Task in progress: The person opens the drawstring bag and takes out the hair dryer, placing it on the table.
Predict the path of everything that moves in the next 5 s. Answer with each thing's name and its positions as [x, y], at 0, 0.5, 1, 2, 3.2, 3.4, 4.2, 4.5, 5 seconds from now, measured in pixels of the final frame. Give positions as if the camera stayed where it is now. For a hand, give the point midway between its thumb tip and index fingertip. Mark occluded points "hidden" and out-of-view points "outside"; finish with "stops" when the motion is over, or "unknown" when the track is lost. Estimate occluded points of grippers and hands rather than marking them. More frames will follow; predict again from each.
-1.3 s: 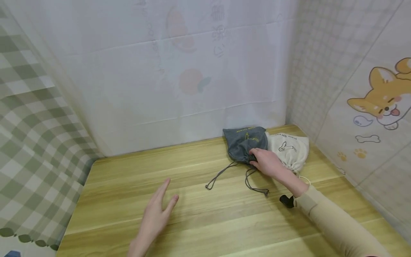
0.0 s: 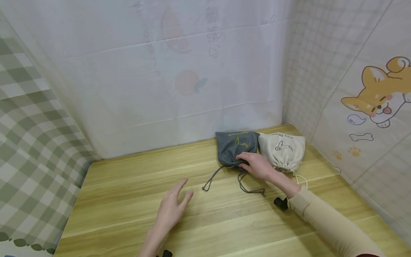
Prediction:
dark gray drawstring bag: [236, 147] [231, 150] [227, 153] [217, 163] [205, 164] [199, 165] [187, 170] stops
left hand: [193, 187] [199, 185] [209, 182] [215, 185] [198, 188] [192, 189] [177, 194] [183, 194] [188, 190]
right hand: [242, 164] [235, 167] [230, 171] [223, 182] [210, 183] [204, 185] [191, 187] [193, 189] [194, 190]

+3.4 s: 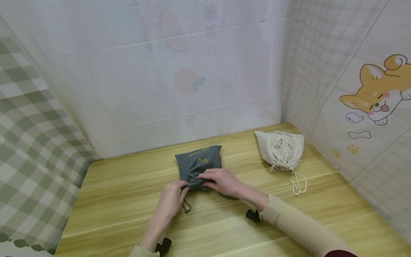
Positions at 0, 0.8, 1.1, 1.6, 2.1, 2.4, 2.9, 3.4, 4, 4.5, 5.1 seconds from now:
dark gray drawstring bag: [199, 164] [187, 169] stops
left hand: [192, 188] [177, 193] [183, 193] [188, 189] [190, 191] [190, 192] [191, 192] [188, 189] [188, 189] [187, 188] [184, 187]
right hand: [204, 184] [191, 186] [193, 188] [194, 188] [195, 190] [195, 192] [195, 191] [198, 191] [198, 191] [200, 190] [204, 186]

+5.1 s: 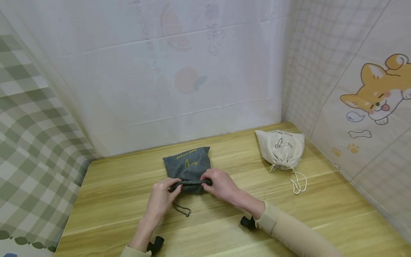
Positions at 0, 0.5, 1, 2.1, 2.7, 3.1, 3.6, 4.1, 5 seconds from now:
left hand: [185, 185] [186, 183] [184, 182] [176, 177] [169, 174] [168, 178] [177, 182] [171, 180] [182, 182]
right hand: [205, 185] [205, 183] [206, 184] [213, 184] [218, 187] [219, 185] [214, 180] [220, 181] [219, 183]

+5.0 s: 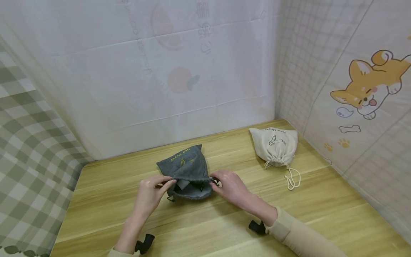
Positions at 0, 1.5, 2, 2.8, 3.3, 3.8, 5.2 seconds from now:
left hand: [177, 183] [171, 176] [168, 175] [170, 181] [169, 182] [169, 186] [165, 186]
right hand: [214, 182] [193, 180] [186, 185] [184, 185] [183, 182] [183, 181] [189, 183]

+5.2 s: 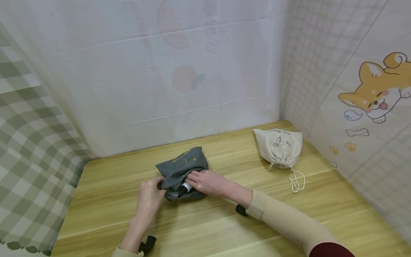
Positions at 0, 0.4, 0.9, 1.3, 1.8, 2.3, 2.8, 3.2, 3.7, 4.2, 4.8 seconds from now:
left hand: [168, 186] [172, 188] [174, 183] [173, 181] [172, 182] [172, 182] [169, 182] [171, 186] [166, 186] [165, 184] [182, 176]
right hand: [192, 183] [191, 182] [199, 179] [198, 176] [196, 173] [191, 178] [196, 177] [192, 179] [190, 179] [193, 183] [196, 182]

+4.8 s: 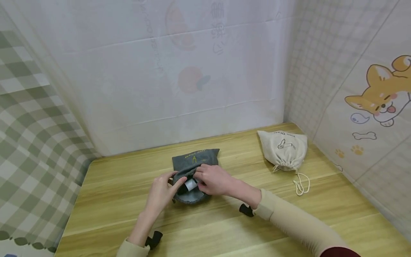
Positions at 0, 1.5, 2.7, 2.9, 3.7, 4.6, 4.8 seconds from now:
silver and black hair dryer: [191, 185] [192, 187] [204, 185] [206, 184] [194, 186] [205, 186] [205, 183]
left hand: [186, 177] [179, 180] [189, 186] [188, 186] [182, 180] [190, 192] [188, 192]
right hand: [200, 183] [201, 184] [204, 198] [203, 201] [213, 193] [211, 188] [213, 185]

